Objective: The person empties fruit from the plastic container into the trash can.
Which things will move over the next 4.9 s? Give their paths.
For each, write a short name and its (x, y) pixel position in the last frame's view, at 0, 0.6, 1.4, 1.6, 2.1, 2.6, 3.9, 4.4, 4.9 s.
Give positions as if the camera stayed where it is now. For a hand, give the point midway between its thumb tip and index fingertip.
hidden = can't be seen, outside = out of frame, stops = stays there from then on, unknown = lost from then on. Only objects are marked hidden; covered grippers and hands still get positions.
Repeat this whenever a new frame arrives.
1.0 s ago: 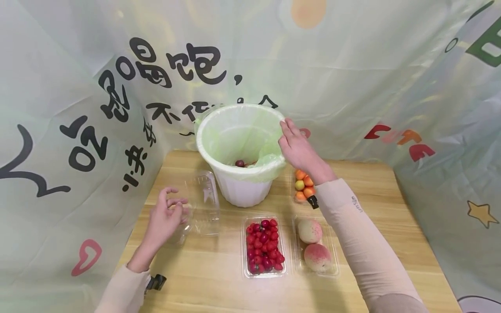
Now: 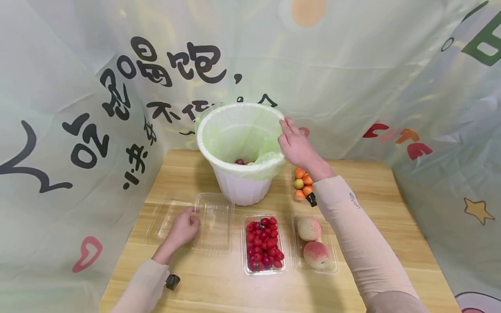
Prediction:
left hand: (202, 217) (202, 216) (195, 211) (199, 209) (231, 225) (244, 231) (249, 238) stops

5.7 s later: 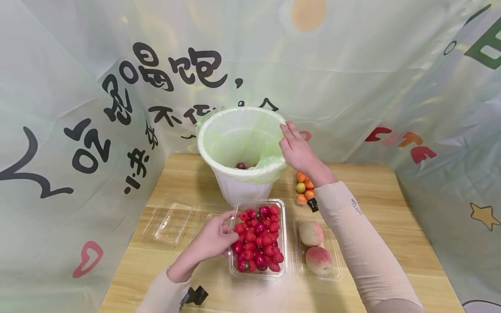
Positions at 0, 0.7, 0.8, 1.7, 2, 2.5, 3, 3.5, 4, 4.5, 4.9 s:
clear plastic berry container: (258, 238) (255, 225) (255, 221) (249, 174) (243, 150) (242, 132) (239, 121) (237, 122) (236, 118) stops
pile of red berries: (258, 239) (255, 226) (255, 222) (249, 175) (243, 152) (242, 134) (239, 124) stops
left hand: (243, 225) (238, 209) (238, 206) (231, 162) (225, 144) (226, 126) (223, 115) (221, 113) (218, 110) stops

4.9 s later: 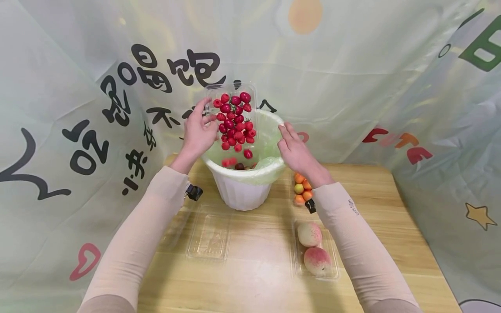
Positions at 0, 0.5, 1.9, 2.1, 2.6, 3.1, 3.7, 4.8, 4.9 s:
clear plastic berry container: (233, 116) (234, 118) (233, 115) (232, 115) (232, 113) (229, 111) (231, 116) (223, 110) (223, 109)
pile of red berries: (235, 123) (236, 121) (236, 134) (235, 131) (234, 129) (227, 129) (221, 126) hidden hidden

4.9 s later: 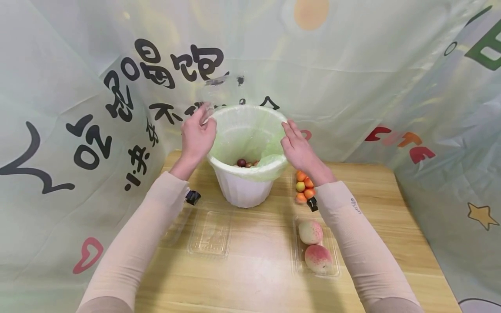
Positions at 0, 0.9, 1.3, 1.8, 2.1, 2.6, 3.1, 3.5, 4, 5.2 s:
clear plastic berry container: (227, 106) (234, 121) (240, 136) (245, 160) (246, 176) (249, 206) (252, 222) (255, 231) (257, 239) (259, 246)
left hand: (214, 109) (217, 119) (220, 131) (228, 153) (231, 170) (235, 196) (239, 213) (244, 221) (247, 227) (250, 238)

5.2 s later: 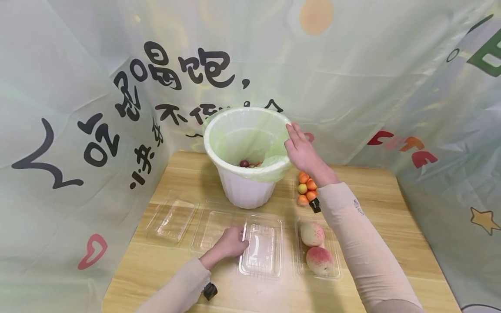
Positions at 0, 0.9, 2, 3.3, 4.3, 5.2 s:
left hand: (252, 239) (250, 237) (207, 119) (219, 119) stops

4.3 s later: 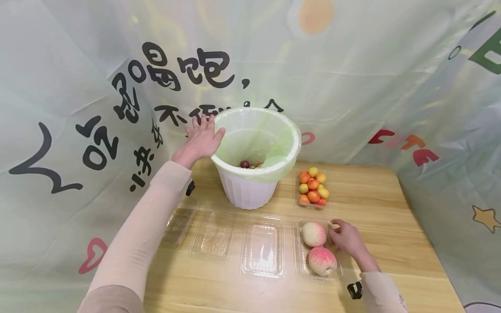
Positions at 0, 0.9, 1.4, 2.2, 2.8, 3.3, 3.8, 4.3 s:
clear plastic container with two peaches: (319, 249) (319, 248) (319, 246) (321, 233) (327, 203) (330, 175) (319, 151) (299, 131)
right hand: (336, 228) (332, 236) (335, 237) (339, 224) (343, 193) (345, 166) (337, 144) (319, 126)

